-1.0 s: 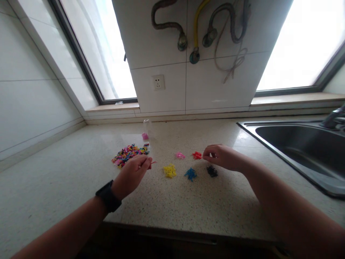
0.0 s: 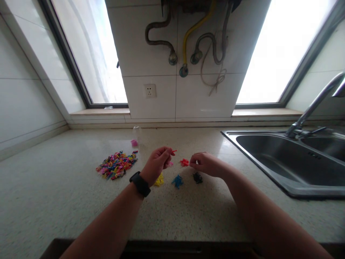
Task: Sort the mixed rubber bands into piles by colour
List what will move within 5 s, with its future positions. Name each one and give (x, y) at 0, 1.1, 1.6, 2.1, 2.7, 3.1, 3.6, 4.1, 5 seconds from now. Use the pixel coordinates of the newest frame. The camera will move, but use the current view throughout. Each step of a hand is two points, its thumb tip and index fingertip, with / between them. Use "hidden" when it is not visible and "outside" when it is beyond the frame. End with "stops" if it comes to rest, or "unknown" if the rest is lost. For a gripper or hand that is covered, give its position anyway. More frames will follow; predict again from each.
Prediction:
red rubber band: (174, 151) (181, 152) (186, 160) hidden hidden hidden hidden hidden hidden
left hand: (173, 149)/(174, 156) (178, 155)/(179, 153) (183, 162)/(187, 157) (184, 167)/(187, 162) (180, 164)/(184, 158) (150, 144)/(153, 143) (126, 144)/(129, 143) (127, 144)/(130, 143) (129, 144)/(132, 145)
right hand: (192, 165)/(192, 168) (189, 166)/(191, 170) (191, 165)/(191, 167) (192, 163)/(192, 164) (193, 163)/(192, 164) (193, 160)/(192, 162) (188, 160)/(186, 161) (152, 162)/(146, 159) unknown

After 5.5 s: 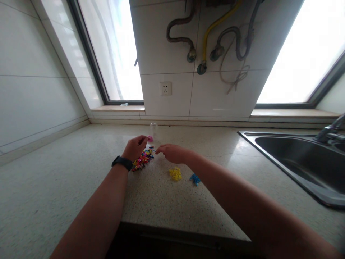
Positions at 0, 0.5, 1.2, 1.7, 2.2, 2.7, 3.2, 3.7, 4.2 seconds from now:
blue rubber band: hidden hidden (197, 140) (210, 143) (203, 152) (198, 172) (197, 177) hidden hidden
left hand: (148, 139)/(150, 141) (149, 139)/(150, 141) (152, 142)/(153, 144) (154, 144)/(154, 145) (155, 145)/(155, 146) (156, 146)/(156, 147) (156, 147)/(156, 148) (156, 146)/(156, 147) (152, 144)/(152, 145)
right hand: (166, 154)/(155, 155) (159, 155)/(156, 156) (200, 145)/(200, 144) (214, 146)/(215, 145) (207, 156)/(206, 154) (204, 173)/(201, 174) (203, 179)/(201, 179) (207, 166)/(204, 167) (227, 152)/(227, 153)

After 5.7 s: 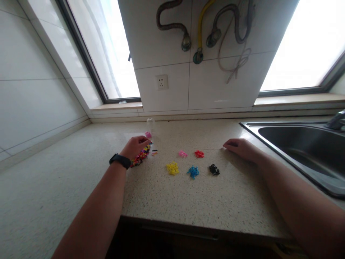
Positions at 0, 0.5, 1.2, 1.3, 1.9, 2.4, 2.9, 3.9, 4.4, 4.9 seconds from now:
blue rubber band: hidden (153, 136) (173, 145) (175, 147) (183, 156) (188, 160) (193, 173) hidden hidden hidden
left hand: (152, 141)/(150, 144) (152, 134)/(152, 137) (172, 142)/(169, 147) (174, 145)/(172, 149) (180, 157)/(181, 154) (185, 162)/(184, 160) (189, 174)/(190, 175) (189, 175)/(189, 174) (161, 145)/(160, 146) (150, 139)/(148, 142)
right hand: (225, 146)/(224, 148) (224, 147)/(223, 149) (221, 148)/(221, 149) (221, 148)/(220, 150) (220, 149)/(219, 150) (220, 149)/(219, 151) (220, 149)/(219, 151) (220, 150)/(218, 151) (220, 150)/(218, 151) (216, 148)/(215, 149)

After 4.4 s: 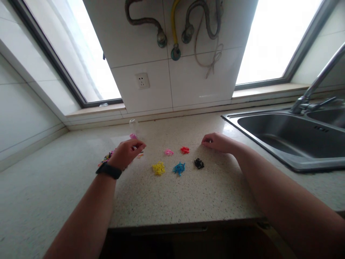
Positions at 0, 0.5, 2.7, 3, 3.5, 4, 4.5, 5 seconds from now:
black rubber band: (140, 152) (140, 152) hidden (156, 155) (197, 136) (192, 140) (192, 143) (192, 145)
left hand: (145, 146)/(145, 147) (133, 141)/(132, 145) (134, 141)/(135, 144) (136, 143)/(136, 145) (138, 144)/(139, 147) (139, 146)/(140, 147) stops

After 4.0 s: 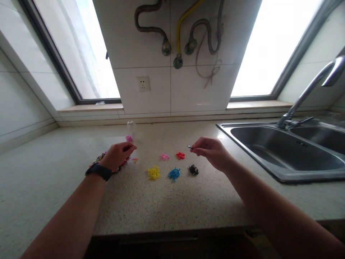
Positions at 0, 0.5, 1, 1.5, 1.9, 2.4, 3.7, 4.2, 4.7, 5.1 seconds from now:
black rubber band: (190, 147) (190, 150) (189, 152) (189, 154) (189, 156) (188, 158) (178, 174) (179, 178) stops
right hand: (193, 151)/(195, 148) (193, 151)/(194, 150) (193, 150)/(194, 151) (193, 151)/(194, 151) (192, 152)/(193, 152) (192, 154)/(192, 154) (182, 174)/(179, 173) (183, 169)/(182, 169) (197, 152)/(197, 153) (197, 153)/(198, 155)

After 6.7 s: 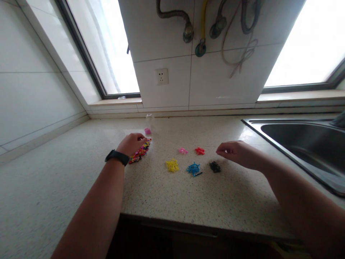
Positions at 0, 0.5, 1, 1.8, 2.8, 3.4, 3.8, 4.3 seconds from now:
orange rubber band: hidden hidden hidden hidden (185, 151) (192, 156) (198, 151) (199, 157)
pink rubber band: hidden hidden hidden hidden (183, 151) (188, 154) stops
left hand: (147, 139)/(146, 142) (147, 137)/(145, 142) (146, 135)/(144, 142) (148, 134)/(145, 140) (182, 148)/(183, 153) (188, 154)/(189, 157) (188, 153)/(187, 156) (186, 154)/(187, 154)
right hand: (218, 153)/(219, 155) (218, 154)/(219, 156) (218, 155)/(219, 157) (218, 155)/(219, 157) (195, 160)/(193, 156) (196, 158)/(196, 158) (200, 154)/(199, 154) (200, 159)/(200, 160)

